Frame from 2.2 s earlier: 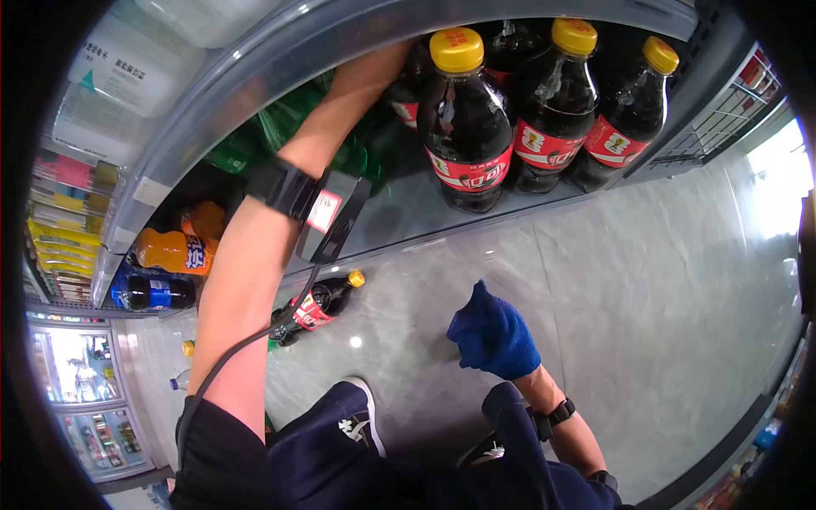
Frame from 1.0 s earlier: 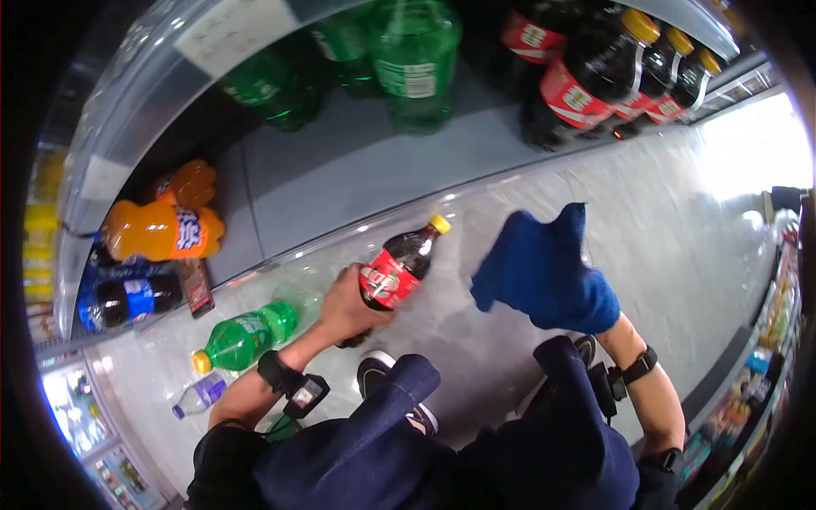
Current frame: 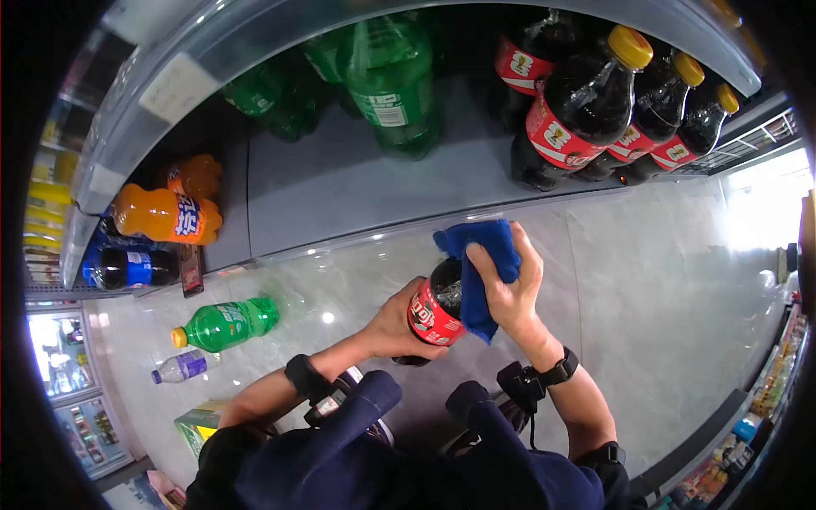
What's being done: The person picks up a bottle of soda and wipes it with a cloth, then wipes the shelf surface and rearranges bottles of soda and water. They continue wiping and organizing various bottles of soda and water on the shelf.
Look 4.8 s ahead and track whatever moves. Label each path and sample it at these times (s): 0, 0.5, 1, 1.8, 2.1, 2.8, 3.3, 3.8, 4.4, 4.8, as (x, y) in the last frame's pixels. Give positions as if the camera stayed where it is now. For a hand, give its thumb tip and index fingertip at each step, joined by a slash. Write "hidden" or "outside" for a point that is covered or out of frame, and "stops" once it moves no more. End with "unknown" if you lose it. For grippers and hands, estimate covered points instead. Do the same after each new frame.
blue cloth: (482, 265) (473, 332) (489, 315) (497, 298) (445, 158) (397, 163) (372, 171) (420, 125) (414, 136) (420, 134)
cola bottle with yellow cap: (436, 310) (439, 271) (435, 316) (372, 318) (357, 323) stops
green soda bottle: (393, 87) (393, 87) (393, 87) (393, 87) (393, 87) (290, 130) (264, 123) stops
green soda bottle: (331, 64) (331, 64) (331, 64) (331, 64) (331, 64) (331, 64) (331, 64) (331, 64) (349, 61) (310, 80)
left hand: (446, 351)/(443, 288) (457, 347)/(454, 276) (450, 349)/(445, 277) (392, 339)/(393, 304) (367, 347)/(364, 311) (362, 349)/(358, 303) (362, 348)/(358, 302) (283, 362)/(281, 297) (371, 98)/(389, 76) (335, 121)/(359, 93)
right hand: (466, 252)/(486, 225) (477, 345)/(449, 273) (467, 324)/(464, 288) (516, 254)/(495, 262) (462, 137)/(471, 94) (351, 184)/(350, 128) (370, 195)/(360, 157) (371, 162)/(389, 129) (396, 178)/(391, 149) (399, 181)/(392, 152)

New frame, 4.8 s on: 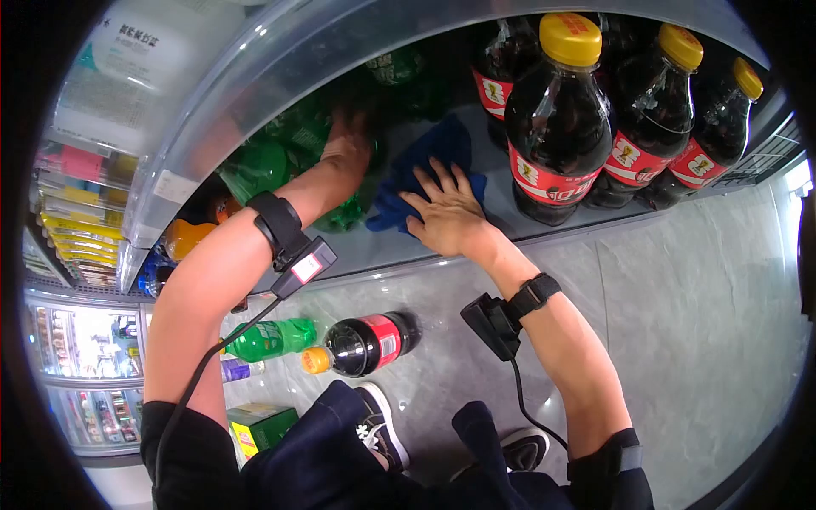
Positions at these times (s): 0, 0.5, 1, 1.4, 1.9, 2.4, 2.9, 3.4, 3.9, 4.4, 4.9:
blue cloth: (427, 172) (442, 181) (437, 189) (451, 158) (452, 167) (452, 177) (453, 230) (362, 276) (465, 336) (474, 340) (483, 378)
green soda bottle: (312, 134) (283, 157) stops
green soda bottle: (402, 76) (396, 76) (364, 116) (315, 193) (309, 200) (318, 198) (302, 192) (353, 155) (432, 147) (434, 149) (350, 175)
left hand: (348, 165)/(370, 135) (440, 92)/(377, 64) (404, 146)/(350, 114) (367, 225)/(333, 179) (360, 240)/(337, 201) (367, 242)/(343, 193) (347, 233)/(306, 181) (386, 187)/(341, 141) (453, 218)/(412, 144) (459, 220)/(412, 134) (389, 230)/(344, 158)
right hand: (406, 221)/(403, 191) (423, 229)/(422, 195) (430, 225)/(425, 198) (423, 189)/(430, 154) (373, 153)/(376, 135) (414, 214)/(403, 196) (451, 265)/(449, 243) (340, 318)/(326, 297) (506, 327)/(474, 297) (520, 358)/(479, 298) (515, 377)/(484, 334)

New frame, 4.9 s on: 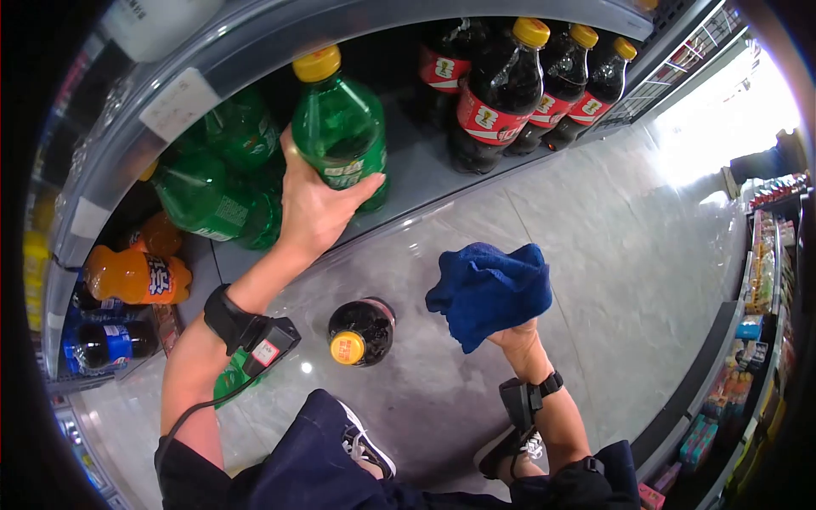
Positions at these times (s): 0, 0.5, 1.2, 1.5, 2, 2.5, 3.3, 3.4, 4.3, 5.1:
blue cloth: (491, 291) (454, 314) (330, 307) (392, 284) (408, 369) (424, 323) (444, 330) (443, 331) (396, 347) (384, 355)
cola bottle with yellow cap: (361, 331) (361, 331) (350, 345) (357, 336) (368, 345) (374, 214) (438, 130) (441, 126) stops
green soda bottle: (339, 131) (275, 160) stops
left hand: (379, 179)/(326, 120) (305, 227)/(267, 195) (383, 351)/(355, 310) (364, 338)/(352, 321) (373, 365)/(354, 351) (445, 183)/(437, 175) (478, 88)/(449, 45) (474, 84)/(461, 43) (228, 369)/(226, 357) (142, 325)/(136, 302)
right hand: (519, 275)/(476, 255) (403, 336)/(395, 307) (312, 346)/(305, 321) (318, 320)/(313, 304) (401, 341)/(381, 342) (429, 294)/(407, 312) (471, 314)/(430, 315) (466, 314)/(422, 317) (393, 343)/(387, 316) (346, 351)/(340, 327)

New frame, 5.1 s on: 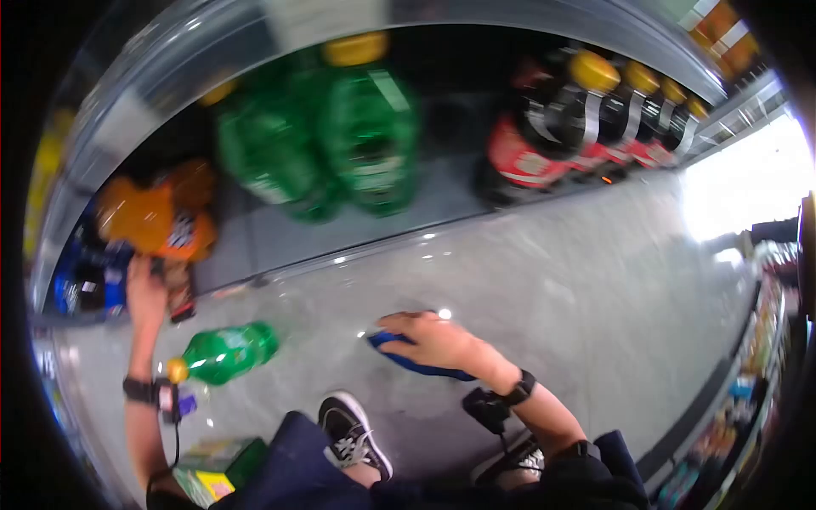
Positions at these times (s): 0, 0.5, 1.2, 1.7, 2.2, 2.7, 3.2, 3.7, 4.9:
blue cloth: (414, 357) (438, 349) stops
cola bottle with yellow cap: (542, 138) (542, 138) (536, 136) (535, 138) (470, 140) (475, 161) stops
cola bottle with yellow cap: (599, 127) (599, 127) (594, 128) (584, 129) (541, 134) stops
left hand: (149, 276)/(148, 250) (189, 373)/(195, 369) (593, 140)/(557, 72) (588, 138)/(562, 82) (518, 139)/(486, 99) (459, 259)/(459, 259) (441, 235)/(446, 233) (442, 247)/(448, 237) (504, 249)/(536, 228)
right hand: (385, 347)/(381, 321) (532, 342)/(515, 314) (638, 128)/(632, 89) (620, 84)/(620, 76) (597, 103)/(603, 87) (529, 242)/(521, 224) (516, 234)/(513, 218) (509, 233)/(507, 227) (583, 176)/(584, 144)

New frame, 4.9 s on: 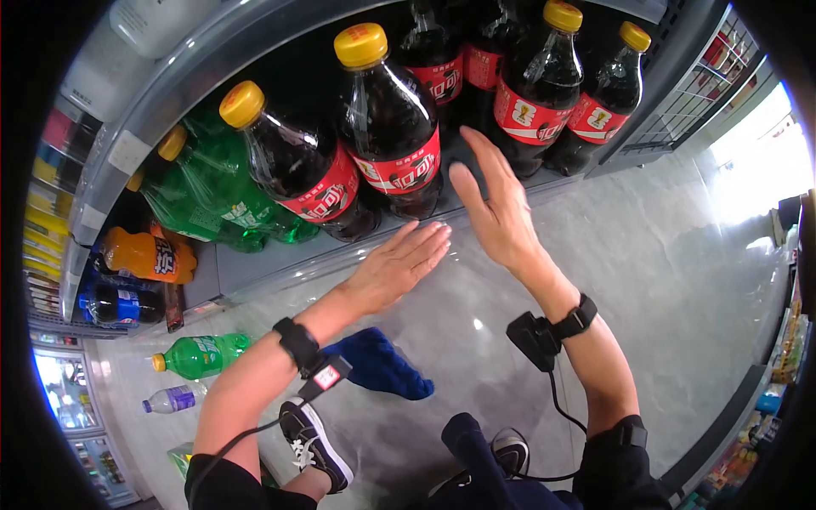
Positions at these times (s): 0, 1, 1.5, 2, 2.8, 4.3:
cola bottle with yellow cap: (433, 70) (406, 58) (340, 78) (301, 102) (297, 97) (297, 97)
cola bottle with yellow cap: (535, 96) (535, 96) (535, 96) (535, 96) (534, 89) (345, 83)
left hand: (413, 266)/(444, 240) (408, 256)/(438, 232) (403, 261)/(438, 235) (400, 265)/(434, 236) (365, 268)/(396, 258) (364, 270)/(388, 251)
right hand: (457, 172)/(470, 131) (433, 98)/(429, 85) (416, 102)/(404, 100) (393, 125)/(379, 131) (502, 161)/(561, 136) (485, 78)/(505, 54)

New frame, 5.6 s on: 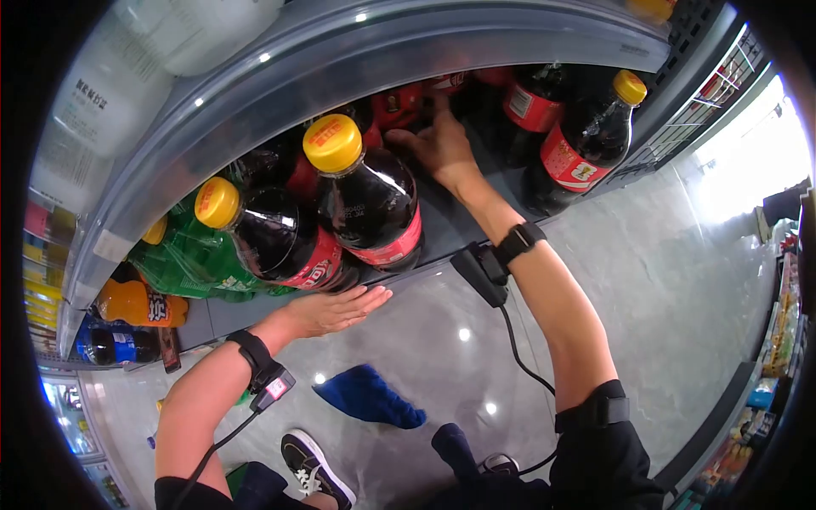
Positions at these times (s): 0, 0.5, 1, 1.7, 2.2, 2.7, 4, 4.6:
cola bottle with yellow cap: (491, 76) (466, 85) (441, 94) hidden hidden hidden (399, 100) (399, 100)
right hand: (388, 136)/(426, 88) (424, 53)/(433, 35) (414, 39)/(431, 15) (379, 105)/(388, 84) (382, 128)/(377, 110) (482, 63)/(485, 51) (504, 31)/(509, 21) (432, 72)/(466, 50)

